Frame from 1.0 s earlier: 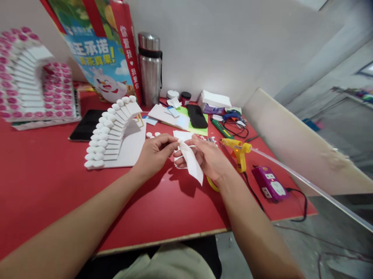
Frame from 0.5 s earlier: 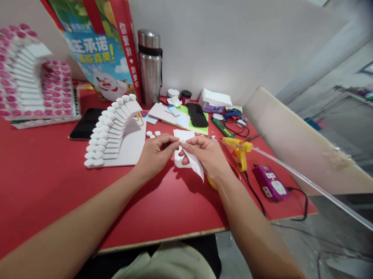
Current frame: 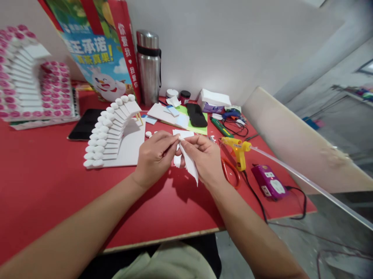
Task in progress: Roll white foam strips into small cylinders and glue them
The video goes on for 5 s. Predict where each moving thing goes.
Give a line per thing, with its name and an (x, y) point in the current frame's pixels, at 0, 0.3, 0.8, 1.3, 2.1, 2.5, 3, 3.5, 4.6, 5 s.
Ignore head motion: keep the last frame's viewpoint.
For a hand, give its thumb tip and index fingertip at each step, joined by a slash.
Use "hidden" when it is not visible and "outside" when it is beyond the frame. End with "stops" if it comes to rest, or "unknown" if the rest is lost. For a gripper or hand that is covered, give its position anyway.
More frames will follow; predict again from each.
white strip being rolled: (189, 161) (191, 162) (191, 163) (192, 163) (194, 162) (192, 160) (187, 163) (190, 162) (190, 154) (188, 153)
left hand: (176, 142)/(183, 140) (180, 144)/(187, 141) (179, 143)/(187, 145) (177, 142)/(183, 144) (178, 142)/(183, 145) (179, 142)/(183, 144) (180, 142)/(187, 141) (183, 144)/(185, 145) (184, 141)/(183, 142) (182, 141)/(181, 142)
right hand: (180, 140)/(183, 143) (181, 139)/(185, 142) (179, 143)/(182, 146) (180, 145)/(185, 143) (185, 141)/(177, 138) (181, 143)/(185, 145) (182, 142)/(184, 146) (182, 145)/(184, 147) (180, 144)/(187, 146) (181, 142)/(184, 147)

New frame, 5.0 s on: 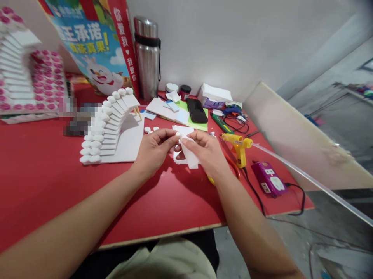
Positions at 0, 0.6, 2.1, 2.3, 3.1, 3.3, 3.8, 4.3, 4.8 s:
white strip being rolled: (188, 150) (189, 153) (183, 149) (185, 148) (190, 149) (190, 149) (182, 142) (191, 148) (184, 142)
right hand: (181, 138)/(184, 143) (183, 140)/(187, 143) (181, 138)/(179, 147) (183, 138)/(180, 145) (189, 128)/(178, 134) (186, 136)/(179, 140) (182, 140)/(184, 152) (185, 133)/(184, 144) (179, 140)/(180, 140)

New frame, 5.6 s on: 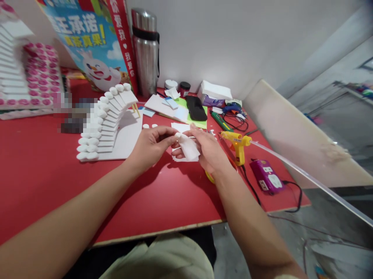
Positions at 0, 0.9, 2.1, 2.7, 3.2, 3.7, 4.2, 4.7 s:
white strip being rolled: (187, 146) (178, 137) (180, 147) (179, 140) (180, 142) stops
right hand: (186, 124)/(180, 138) (181, 137)/(175, 138) (176, 136)/(174, 139) (180, 138)/(176, 142) (180, 138)/(175, 142) (178, 140)/(174, 147) (181, 133)/(181, 142) (178, 133)/(175, 135)

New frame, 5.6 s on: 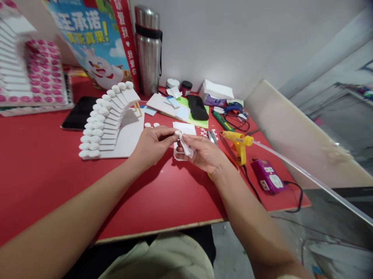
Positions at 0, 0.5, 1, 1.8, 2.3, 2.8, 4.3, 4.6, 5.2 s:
white strip being rolled: (184, 143) (180, 138) (179, 136) (179, 137) (180, 137) (183, 138) (187, 140) (182, 135) (183, 132)
right hand: (180, 134)/(178, 138) (179, 138)/(178, 133) (178, 134)/(183, 138) (180, 135)/(182, 142) (181, 134)/(183, 145) (184, 138)/(185, 142) (183, 133)/(184, 137) (180, 136)/(184, 135) (181, 130)/(186, 138)

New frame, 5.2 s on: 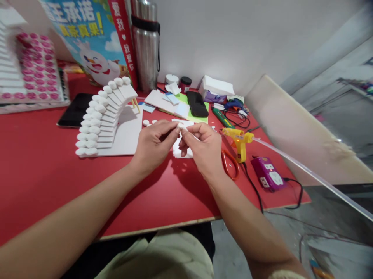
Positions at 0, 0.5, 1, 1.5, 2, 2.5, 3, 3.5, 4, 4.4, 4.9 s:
white strip being rolled: (181, 128) (184, 134) (184, 133) (186, 128) (182, 133) (186, 132) (184, 136) (181, 132) (180, 133) (183, 134) (182, 136)
left hand: (180, 129)/(183, 135) (186, 135)/(185, 137) (186, 135)/(187, 137) (182, 128)/(178, 133) (178, 127)/(177, 132) (178, 128)/(177, 134) (185, 130)/(179, 133) (180, 130)/(179, 135) (178, 128)/(175, 133) (178, 128)/(176, 132) (181, 130)/(180, 132)
right hand: (179, 126)/(184, 134) (181, 134)/(187, 139) (183, 132)/(187, 137) (183, 132)/(188, 137) (184, 126)/(186, 127) (188, 120)/(185, 124) (182, 126)/(179, 138) (176, 132)/(178, 136) (182, 133)/(178, 132) (191, 120)/(180, 123) (179, 131)/(177, 132)

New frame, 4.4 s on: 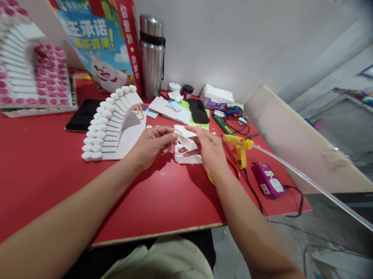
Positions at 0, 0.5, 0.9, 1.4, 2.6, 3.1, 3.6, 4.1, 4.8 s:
left hand: (181, 134)/(179, 138) (184, 137)/(182, 138) (186, 138)/(183, 137) (182, 137)/(186, 134) (186, 139)/(180, 138) stops
right hand: (193, 127)/(183, 129) (182, 137)/(179, 138) (183, 136)/(186, 141) (184, 138)/(184, 140) (183, 137)/(185, 141) (193, 125)/(183, 136) (187, 134)/(182, 142) (181, 138)/(178, 140) (184, 140)/(180, 144)

